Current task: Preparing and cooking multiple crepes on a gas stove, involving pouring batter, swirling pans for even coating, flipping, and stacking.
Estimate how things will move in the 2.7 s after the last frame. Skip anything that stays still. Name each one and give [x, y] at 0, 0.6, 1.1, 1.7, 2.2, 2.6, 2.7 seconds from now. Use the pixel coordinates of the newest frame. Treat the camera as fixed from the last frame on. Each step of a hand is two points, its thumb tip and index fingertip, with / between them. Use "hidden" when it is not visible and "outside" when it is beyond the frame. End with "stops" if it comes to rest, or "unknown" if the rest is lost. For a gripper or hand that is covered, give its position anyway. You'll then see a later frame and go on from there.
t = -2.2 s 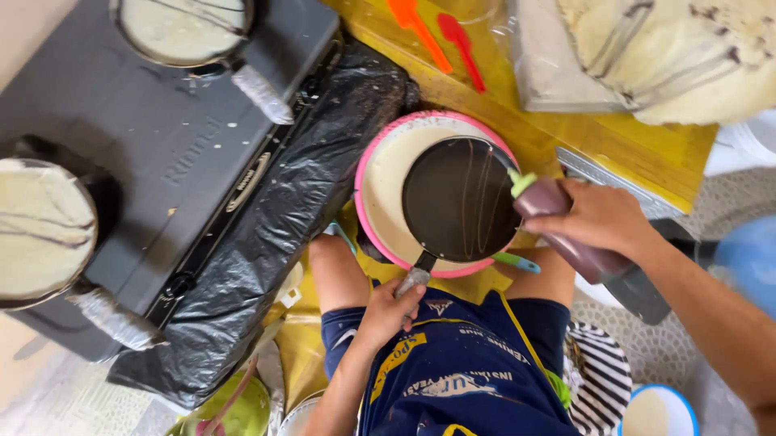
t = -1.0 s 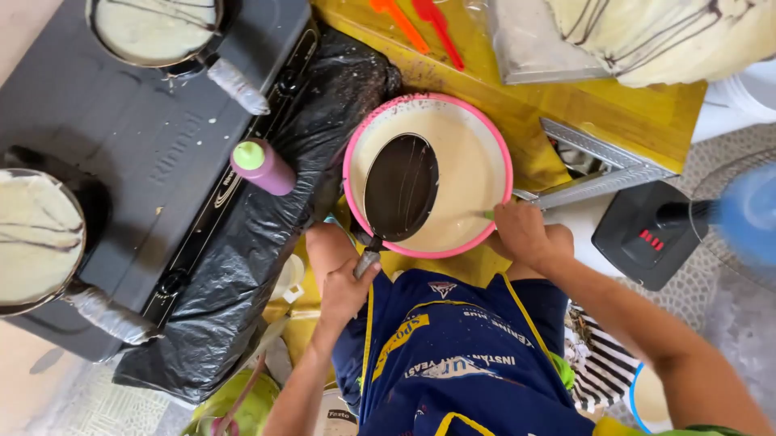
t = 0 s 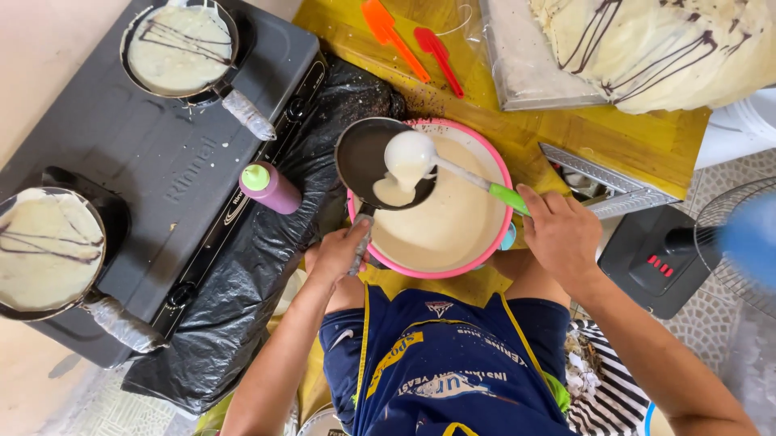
small black frying pan with wrapped handle: [382, 165] [375, 149] [451, 196] [486, 187] [418, 178] [419, 196] [419, 197]
ladle with green handle: [467, 177] [458, 176] [490, 193] [510, 175] [505, 219] [485, 247] [480, 250]
left hand: [370, 223]/[370, 244] [397, 239]/[408, 246] [422, 234]/[414, 251] [438, 272]/[438, 279] [380, 254]/[360, 248] [370, 263]/[354, 254] [367, 264]/[354, 253]
right hand: [530, 214]/[522, 190] [537, 220]/[524, 198] [543, 234]/[546, 211] [567, 231]/[567, 204] [546, 250]/[544, 231] [514, 275]/[505, 251] [510, 276]/[503, 250]

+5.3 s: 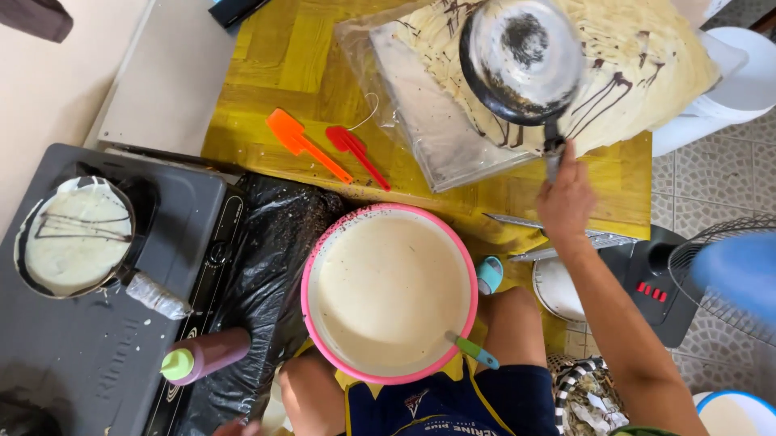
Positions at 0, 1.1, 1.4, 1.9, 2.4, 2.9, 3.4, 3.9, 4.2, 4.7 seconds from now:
small black frying pan with wrapped handle: [523, 61] [276, 381] [409, 339] [371, 329] outside [322, 326] [349, 296] [339, 287] [313, 295] [334, 270]
purple squeeze bottle with green cap: [206, 354] [348, 382] [452, 327] [471, 353] [212, 333] [206, 342] stops
ladle with green handle: [463, 345] [463, 345] [463, 345] [463, 345] [463, 345] [453, 341] [476, 311] [390, 341] [371, 321] [373, 377]
right hand: [545, 179]/[564, 142] [323, 407]/[330, 344] [446, 363]/[443, 310] [443, 376]/[450, 315] [211, 355]/[211, 311] [469, 336]/[479, 334] [542, 307]/[538, 293] [479, 333]/[459, 319] [461, 314]/[439, 300] [471, 365]/[446, 349]

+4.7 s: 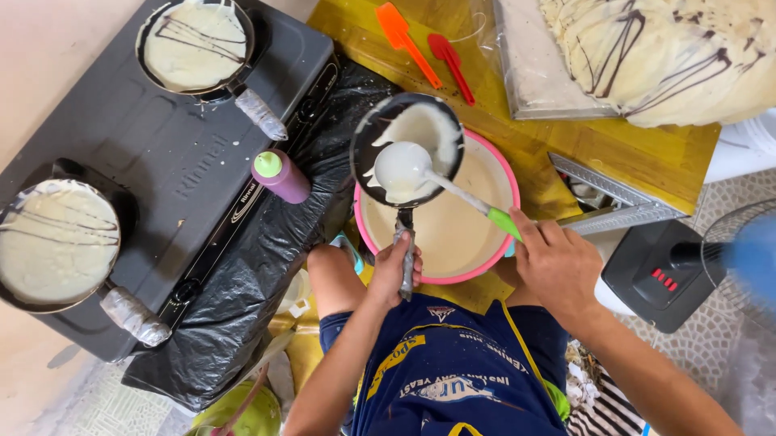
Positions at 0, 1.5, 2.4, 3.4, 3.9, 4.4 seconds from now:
small black frying pan with wrapped handle: [406, 149] [438, 175] [437, 189] [443, 206] [396, 182] [347, 64]
small black frying pan with wrapped handle: [195, 46] [195, 46] [195, 46] [195, 46] [195, 46] [184, 18]
ladle with green handle: [463, 195] [526, 190] [501, 191] [490, 257] [469, 247] [498, 269]
left hand: [406, 232]/[417, 253] [402, 263]/[400, 279] [394, 266]/[387, 280] [376, 260]/[368, 269] [391, 263]/[383, 274] [361, 170]/[372, 193]
right hand: [529, 232]/[513, 211] [589, 254]/[581, 229] [533, 240]/[541, 216] [506, 276]/[501, 270] [445, 244]/[463, 233] [242, 75]/[245, 85]

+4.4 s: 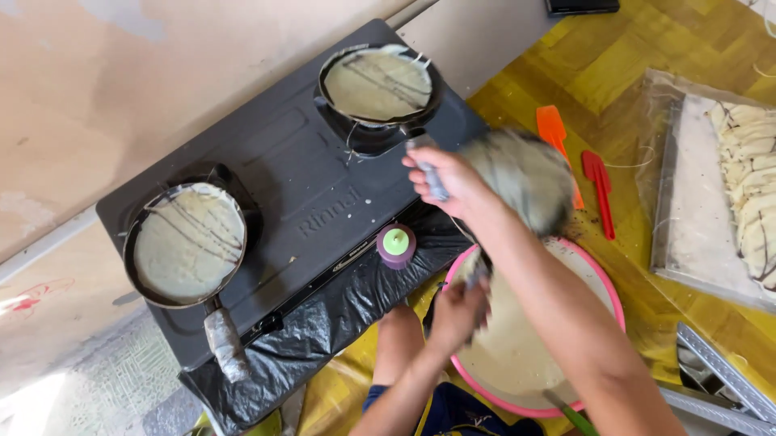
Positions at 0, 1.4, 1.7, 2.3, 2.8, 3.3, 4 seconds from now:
small black frying pan with wrapped handle: [519, 182] [378, 122] stops
small black frying pan with wrapped handle: [380, 86] outside [520, 216] [298, 299] [559, 380] [562, 361] [424, 311]
purple squeeze bottle with green cap: [395, 245] [395, 245] [395, 245] [422, 265] [635, 411] outside hidden
left hand: [484, 279]/[485, 305] [534, 357]/[534, 347] [579, 399]/[556, 365] [331, 420]/[327, 432] outside [502, 434]/outside outside
right hand: [413, 156]/[410, 165] [772, 374]/outside [578, 363]/[536, 368] [403, 272]/[440, 241] [608, 434]/[623, 381] outside/[658, 407] [471, 309]/[470, 293]

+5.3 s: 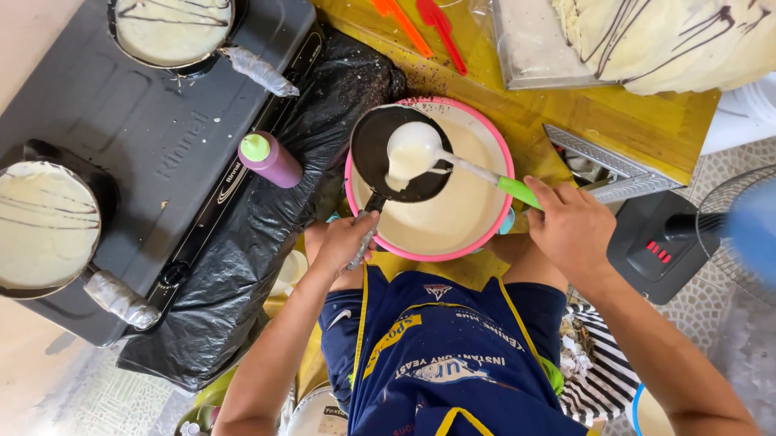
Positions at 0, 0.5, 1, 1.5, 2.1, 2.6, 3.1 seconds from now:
small black frying pan with wrapped handle: [401, 154] [381, 148] [443, 153] [454, 165] [440, 165] [426, 169] [403, 180]
ladle with green handle: [475, 171] [459, 137] [480, 160] [525, 155] [490, 222] [479, 243] hidden
left hand: [378, 214]/[375, 234] [387, 228]/[397, 242] [416, 204]/[415, 227] [422, 246]/[415, 257] [377, 236]/[358, 242] [375, 240]/[371, 248] [326, 270]/[314, 252]
right hand: [540, 207]/[530, 183] [526, 181]/[513, 156] [526, 209]/[526, 181] [561, 213]/[570, 187] [527, 242]/[522, 234] [485, 275]/[487, 240] [280, 274]/[271, 256]

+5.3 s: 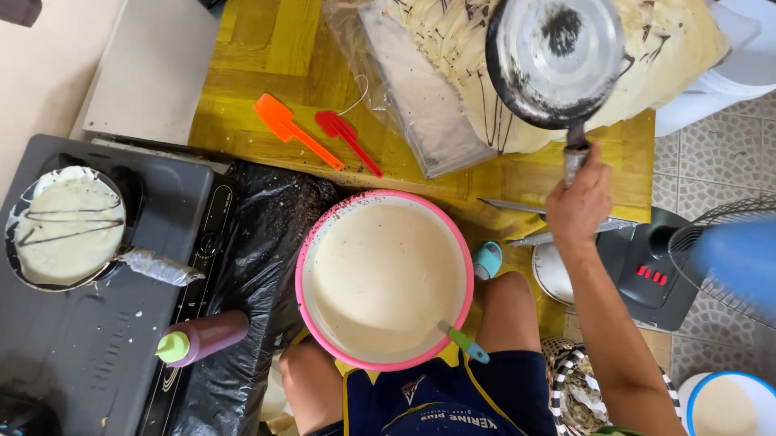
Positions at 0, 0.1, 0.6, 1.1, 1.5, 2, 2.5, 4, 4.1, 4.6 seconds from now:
small black frying pan with wrapped handle: [555, 55] [521, 61] [315, 120] outside outside outside outside [229, 320] [134, 391] [269, 347]
purple squeeze bottle with green cap: [204, 338] [204, 338] [204, 338] [204, 338] [204, 338] [204, 338] [204, 338] [338, 299] [269, 314] [188, 342]
thin crepe with chocolate lines: [515, 127] [515, 127] [515, 127] [527, 104] [550, 110] [542, 106] stops
left hand: [309, 422]/[280, 385] [366, 362]/[331, 326] [398, 244]/[394, 247] [506, 94]/[491, 56] [519, 110]/[512, 71] [516, 103]/[487, 88] outside [296, 424]/[298, 431] outside outside
right hand: [564, 183]/[598, 144] [515, 193]/[529, 172] [464, 179]/[469, 192] [527, 95]/[530, 88] [573, 103]/[573, 90] [588, 141]/[588, 136] [310, 339]/[292, 288] [337, 304]/[351, 233] [275, 330]/[278, 275] [424, 331]/[418, 301]

